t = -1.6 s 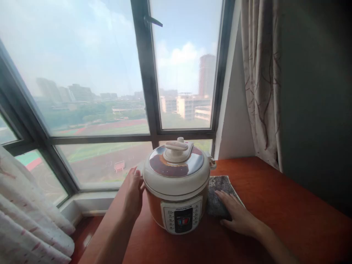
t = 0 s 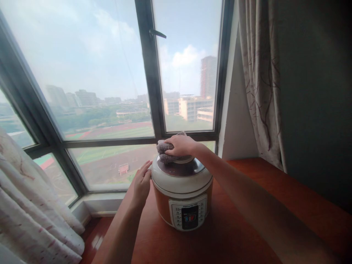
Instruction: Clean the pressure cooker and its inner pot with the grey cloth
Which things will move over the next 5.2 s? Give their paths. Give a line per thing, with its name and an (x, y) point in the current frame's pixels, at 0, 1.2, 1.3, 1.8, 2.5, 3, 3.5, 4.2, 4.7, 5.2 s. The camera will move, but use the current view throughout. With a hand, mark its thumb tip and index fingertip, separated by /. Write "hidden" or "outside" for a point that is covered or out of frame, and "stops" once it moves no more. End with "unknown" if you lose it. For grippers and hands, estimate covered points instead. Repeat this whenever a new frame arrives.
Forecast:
grey cloth: (167, 150) (200, 150) (201, 152) (186, 169) (162, 171) (160, 158) (166, 151) (170, 174) (171, 176) (160, 158)
left hand: (152, 169)/(154, 162) (151, 167)/(154, 162) (152, 167)/(154, 161) (152, 168)/(155, 161) (164, 171)/(166, 154) (171, 147)/(172, 146) (171, 140)/(170, 141) (197, 189)/(203, 171) (183, 181)/(182, 163) (168, 145)/(170, 145)
right hand: (165, 153)/(163, 145) (199, 151)/(195, 147) (204, 156)/(199, 149) (175, 194)/(179, 165) (174, 159)/(168, 159) (208, 162)/(202, 155) (208, 162)/(202, 154) (209, 162)/(202, 155) stops

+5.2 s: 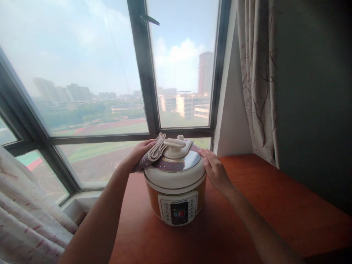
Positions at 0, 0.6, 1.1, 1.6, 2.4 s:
grey cloth: (151, 155) (159, 187) (176, 178) (159, 168) (203, 202)
left hand: (159, 141)/(162, 142) (169, 201)/(168, 184) (157, 183)/(165, 174) (143, 159)/(145, 157) (142, 161)/(146, 157)
right hand: (205, 159)/(197, 151) (204, 158)/(198, 150) (167, 205)/(163, 180) (142, 190)/(143, 164) (203, 204)/(215, 187)

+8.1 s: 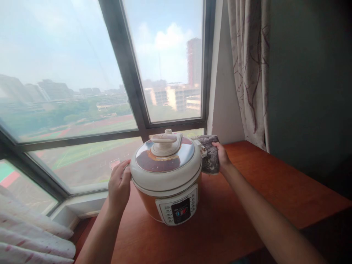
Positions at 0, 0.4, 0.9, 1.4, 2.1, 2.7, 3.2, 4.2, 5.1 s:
grey cloth: hidden (192, 135) (193, 136) (146, 137) (153, 161) (167, 139) (171, 142) (156, 138) (161, 206)
left hand: (129, 167)/(133, 162) (129, 167)/(134, 161) (127, 164)/(129, 158) (118, 137)/(120, 129) (151, 159)/(147, 141) (175, 126)/(168, 132) (186, 147)/(180, 135) (168, 131)/(169, 131) (178, 218)/(161, 207)

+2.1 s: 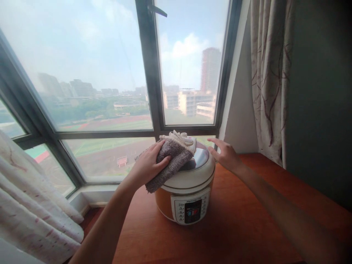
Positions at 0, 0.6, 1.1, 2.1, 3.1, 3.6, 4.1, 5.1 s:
grey cloth: (172, 159) (184, 142) (189, 144) (176, 139) (176, 202) (162, 199) (151, 196) (143, 170)
left hand: (171, 158)/(167, 141) (194, 130)/(185, 135) (203, 150)/(197, 139) (188, 134)/(187, 134) (189, 217)/(178, 202) unknown

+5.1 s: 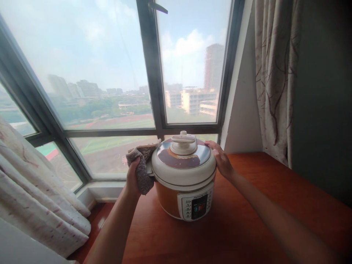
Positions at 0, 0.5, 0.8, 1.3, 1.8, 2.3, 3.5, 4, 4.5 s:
grey cloth: (143, 166) (145, 163) (147, 161) (157, 176) (195, 193) (158, 168) (166, 190) (171, 188) (193, 170)
white and orange pressure cooker: (184, 177) (186, 177) (185, 176) (189, 174) (195, 169) (192, 174) (182, 164) stops
right hand: (214, 149)/(204, 145) (216, 145)/(210, 142) (214, 163)/(217, 153) (214, 151)/(214, 143) (221, 142)/(211, 139) (218, 144)/(210, 139) (208, 145)/(210, 140) (206, 150)/(211, 142) (220, 164)/(217, 153)

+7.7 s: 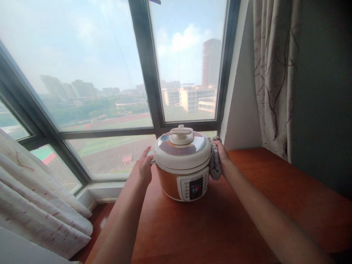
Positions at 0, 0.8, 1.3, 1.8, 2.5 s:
grey cloth: hidden (221, 127) (200, 135) (188, 134) (169, 131)
left hand: (153, 154)/(152, 147) (152, 155)/(151, 148) (166, 144)/(168, 139) (165, 145)/(167, 138) (168, 121)/(172, 122)

